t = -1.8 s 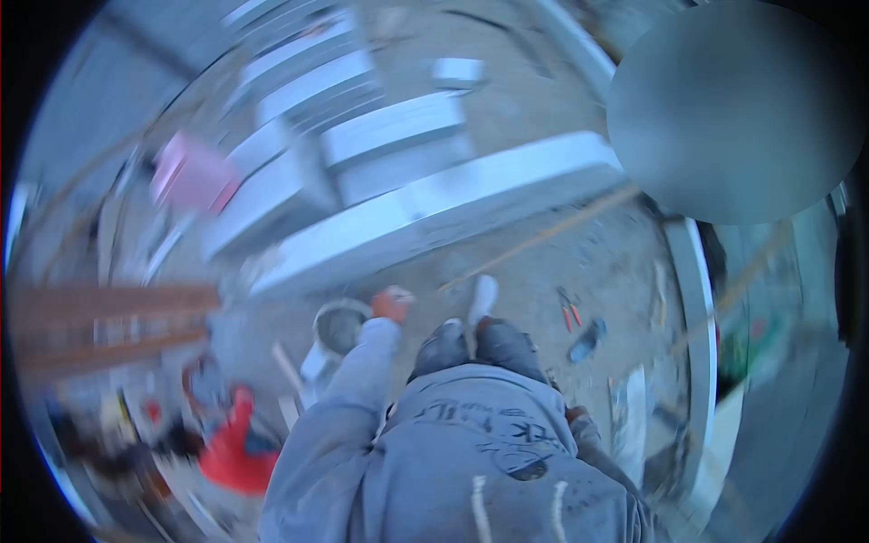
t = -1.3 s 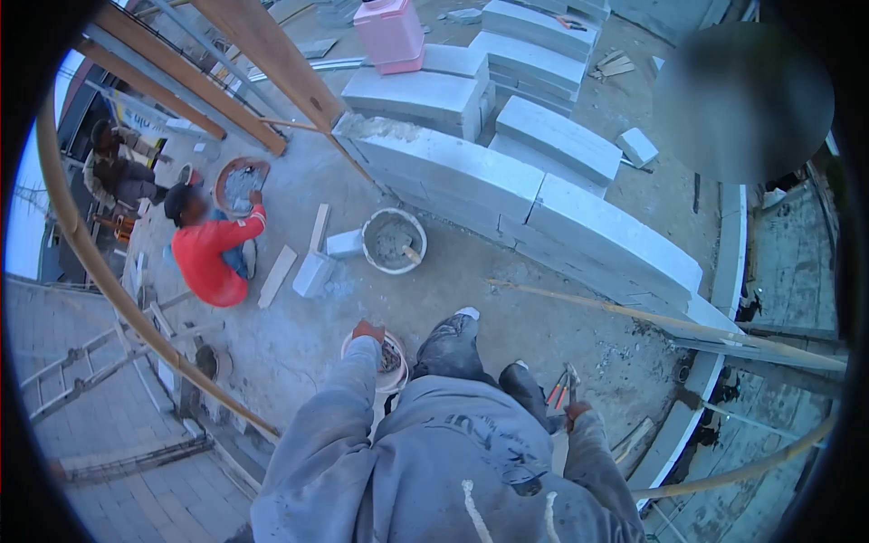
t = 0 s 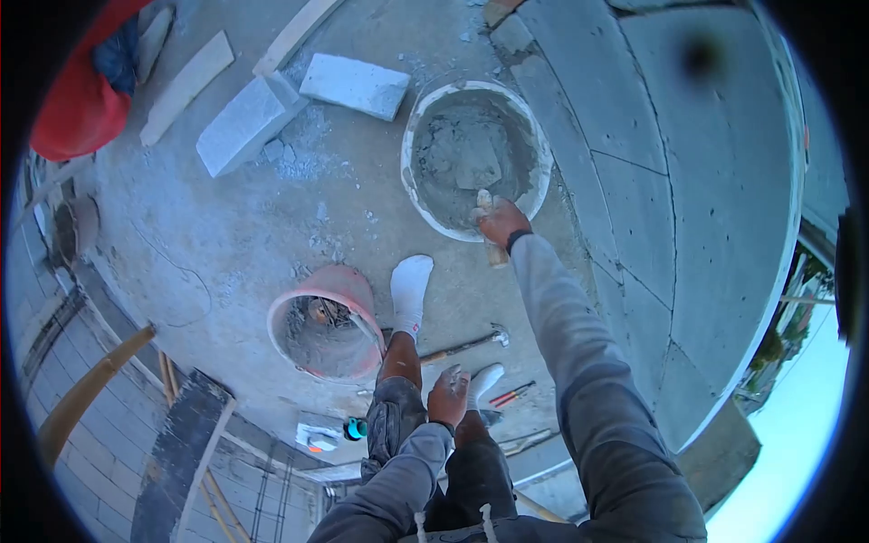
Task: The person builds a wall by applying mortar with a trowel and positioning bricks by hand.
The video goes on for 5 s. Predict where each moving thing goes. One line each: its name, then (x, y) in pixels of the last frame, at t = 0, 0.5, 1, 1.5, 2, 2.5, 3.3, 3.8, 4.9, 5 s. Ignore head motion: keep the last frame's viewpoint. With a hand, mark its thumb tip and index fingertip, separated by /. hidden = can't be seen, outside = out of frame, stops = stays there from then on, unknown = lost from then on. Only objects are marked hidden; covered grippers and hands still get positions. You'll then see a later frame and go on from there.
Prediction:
wooden-handled trowel: (482, 193) (501, 157) (503, 238) stops
left hand: (466, 376)/(458, 368) (455, 369)/(449, 364) (337, 368)/(326, 357) (486, 485)/(461, 454) (384, 432)/(378, 410) (644, 469)/(645, 444) outside/(353, 533) (379, 523)/(357, 507) (448, 525)/(446, 516) (452, 532)/(451, 521)
right hand: (480, 216)/(494, 208) (510, 196)/(510, 178) (508, 317)/(527, 291) (588, 439)/(595, 429) (538, 512)/(534, 507) (410, 536)/(397, 530) (588, 487)/(588, 486) (554, 459)/(560, 444) (657, 399)/(655, 387) (639, 386)/(640, 374)

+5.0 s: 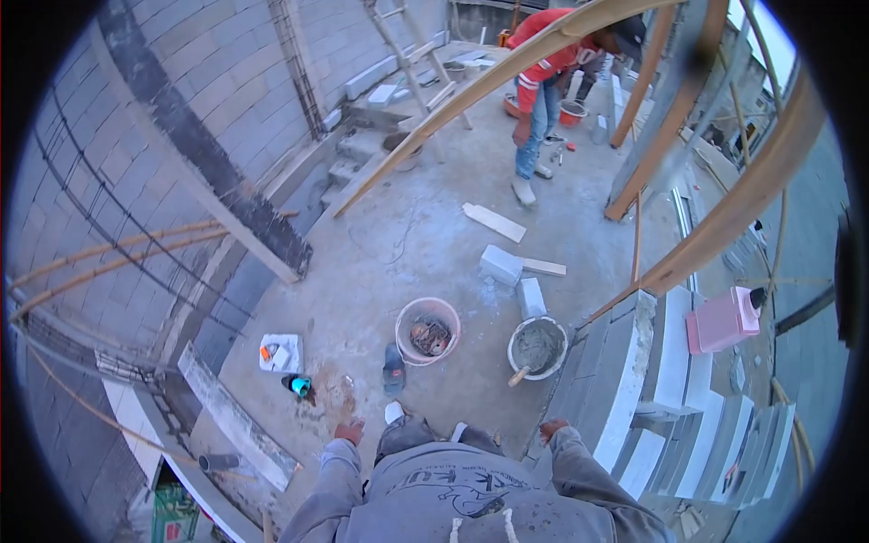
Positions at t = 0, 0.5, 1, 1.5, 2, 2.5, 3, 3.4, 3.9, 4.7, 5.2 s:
left hand: (363, 422)/(358, 427) (333, 438)/(333, 439) (306, 437)/(308, 441) (290, 438)/(292, 438) (314, 372)/(307, 372) (325, 435)/(326, 439) (262, 282)/(262, 282) (278, 227)/(277, 234) (274, 191)/(273, 197) (294, 143)/(290, 149) (388, 95)/(387, 100)
right hand: (542, 428)/(543, 432) (536, 385)/(535, 391) (523, 368)/(525, 372) (506, 379)/(507, 381) (518, 347)/(517, 345) (499, 309)/(505, 307) (427, 299)/(430, 307) (395, 277)/(396, 287) (370, 162)/(374, 167) (381, 167)/(383, 173) (459, 112)/(459, 117)

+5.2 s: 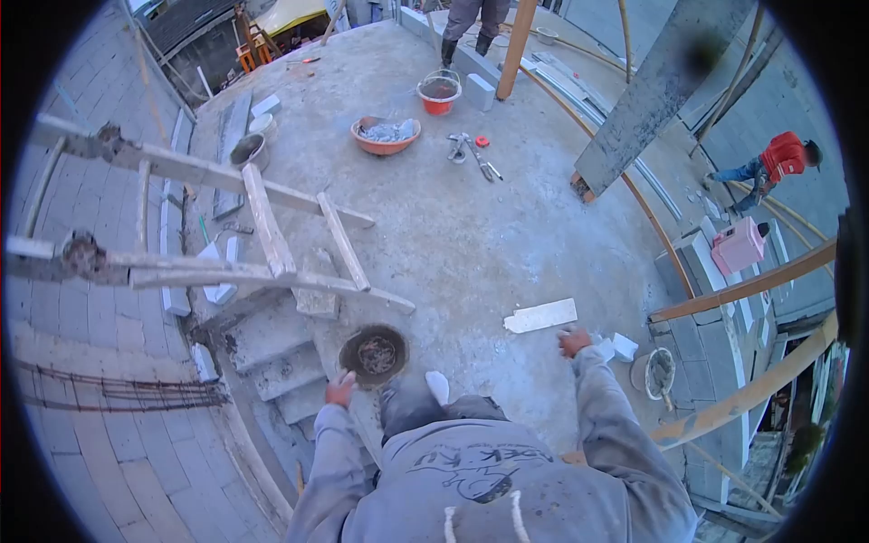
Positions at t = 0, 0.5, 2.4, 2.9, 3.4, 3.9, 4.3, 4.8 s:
white water pail: (263, 128) (263, 128) (268, 135) (290, 82) (346, 60) (374, 157) (378, 225) (432, 304)
left hand: (353, 377)/(348, 375) (385, 275)/(375, 280) (233, 124)/(233, 132) (228, 129)/(229, 134) (270, 63)/(270, 66) (373, 82)/(373, 86) (457, 104)/(458, 107) (574, 173)/(571, 177)
right hand: (558, 337)/(557, 338) (550, 350)/(547, 354) (272, 127)/(275, 128) (292, 74)/(296, 77) (336, 62)/(335, 68) (355, 129)/(350, 134) (368, 189)/(366, 194) (440, 286)/(431, 284)

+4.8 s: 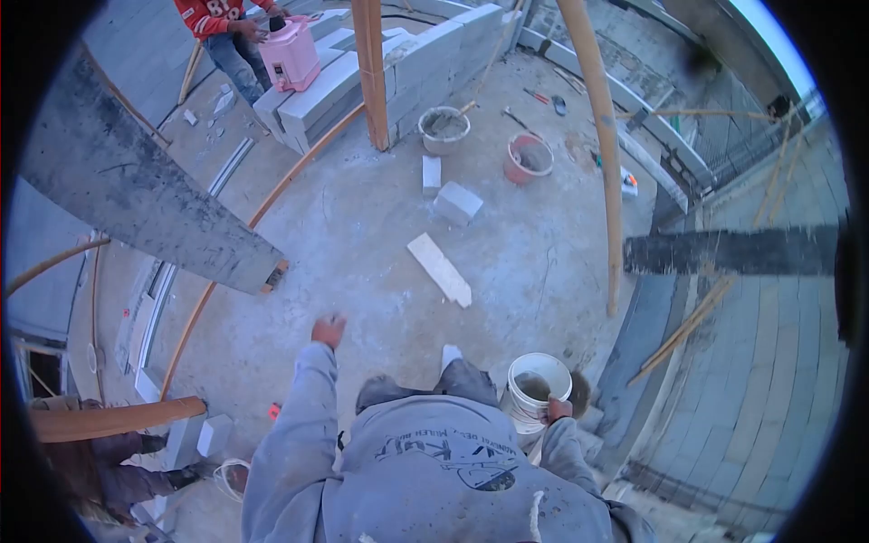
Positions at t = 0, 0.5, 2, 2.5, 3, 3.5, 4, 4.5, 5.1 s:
white water pail: (538, 386) (523, 199) (464, 119) (467, 118) (476, 111) (530, 72) (542, 108) stops
left hand: (342, 316)/(339, 315) (337, 286)/(335, 294) (361, 157)/(357, 167) (366, 143)/(362, 152) (372, 115)/(367, 123) (434, 74)/(432, 80) (498, 74)/(493, 79) (498, 75)/(494, 81) (437, 138)/(436, 149)
right hand: (551, 393)/(548, 400) (540, 207)/(537, 216) (473, 110)/(475, 112) (478, 113)/(482, 116) (491, 110)/(498, 113) (542, 72)/(543, 76) (551, 111)/(551, 114) (529, 94)/(528, 96) (469, 113)/(460, 111)

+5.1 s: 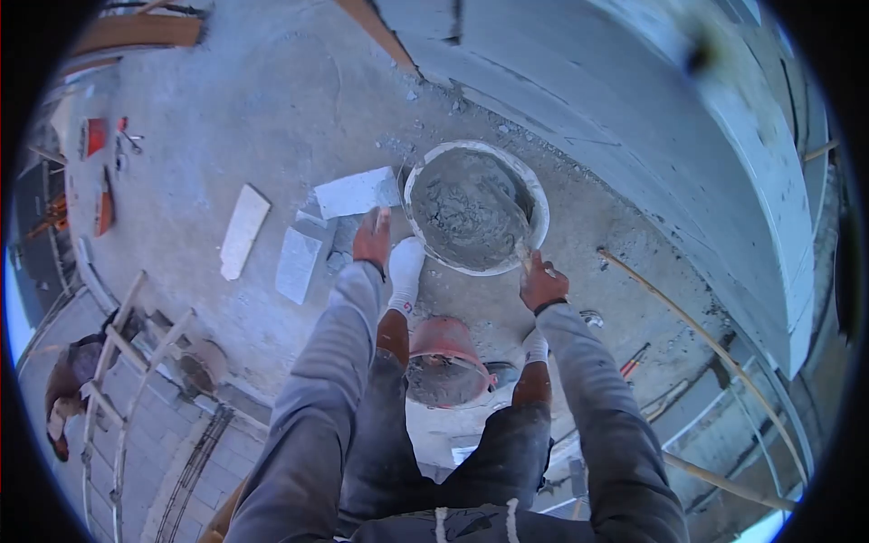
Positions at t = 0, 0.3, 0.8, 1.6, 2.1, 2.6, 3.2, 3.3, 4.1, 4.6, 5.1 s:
wooden-handled trowel: (523, 244) (499, 197) (461, 202) (541, 272) (494, 259) (510, 256) (515, 232) (504, 237) (462, 198) (446, 243) (474, 257)
white bucket of gray mortar: (475, 208) (473, 207) (481, 207) (490, 225) (480, 210) (478, 206) (479, 205) (479, 206) (478, 206) (476, 215) (473, 219)
left hand: (388, 213)/(378, 209) (398, 187)/(400, 189) (402, 187)/(406, 188) (415, 212)/(422, 220) (401, 191)/(410, 204) (395, 195)/(400, 212) (395, 196)/(402, 206) (397, 197)/(402, 207) (395, 200)/(402, 209) (399, 191)/(403, 208) (392, 204)/(398, 218)
right hand: (527, 281)/(541, 254) (501, 216)/(511, 206) (467, 226)/(470, 208) (546, 297)/(555, 291) (489, 283)/(489, 285) (508, 291)/(526, 279) (525, 258)/(532, 247) (509, 266)/(517, 259) (475, 220)/(477, 210) (441, 257)/(441, 262) (488, 294)/(489, 275)

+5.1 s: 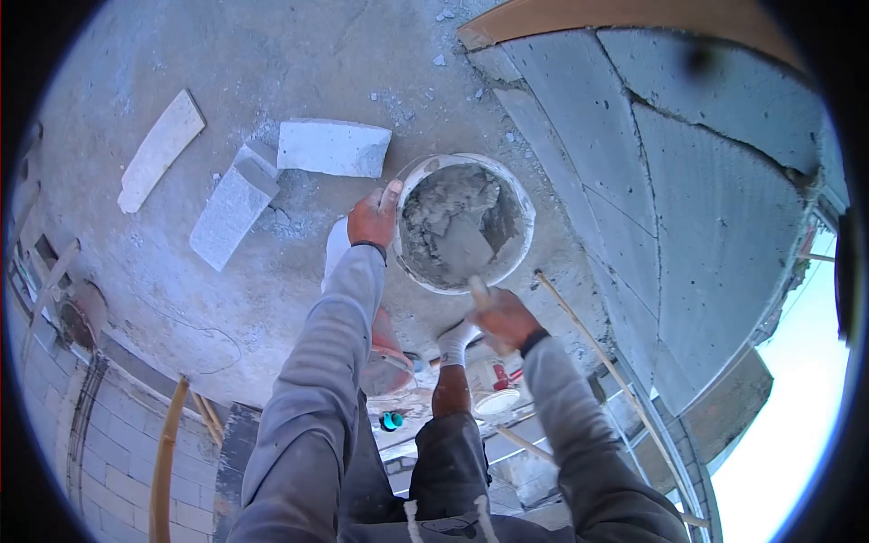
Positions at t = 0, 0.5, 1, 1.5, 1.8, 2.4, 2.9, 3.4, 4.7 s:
wooden-handled trowel: (474, 277) (478, 193) (447, 244) (513, 241) (469, 210) (516, 229) (477, 229) (507, 208) (502, 237)
left hand: (396, 186)/(389, 201) (400, 250)/(391, 238) (399, 252)/(391, 240) (400, 251)/(394, 242) (401, 255)/(395, 247) (401, 251)/(394, 242) (401, 249)/(393, 242) (401, 250)/(395, 241) (403, 250)/(400, 253)
right hand: (479, 318)/(481, 297) (488, 208)/(491, 206) (437, 266)/(436, 267) (537, 291)/(544, 280) (479, 230)/(481, 218) (523, 273)/(527, 258) (480, 250)/(485, 244) (514, 257)/(519, 233) (495, 265)/(501, 253)

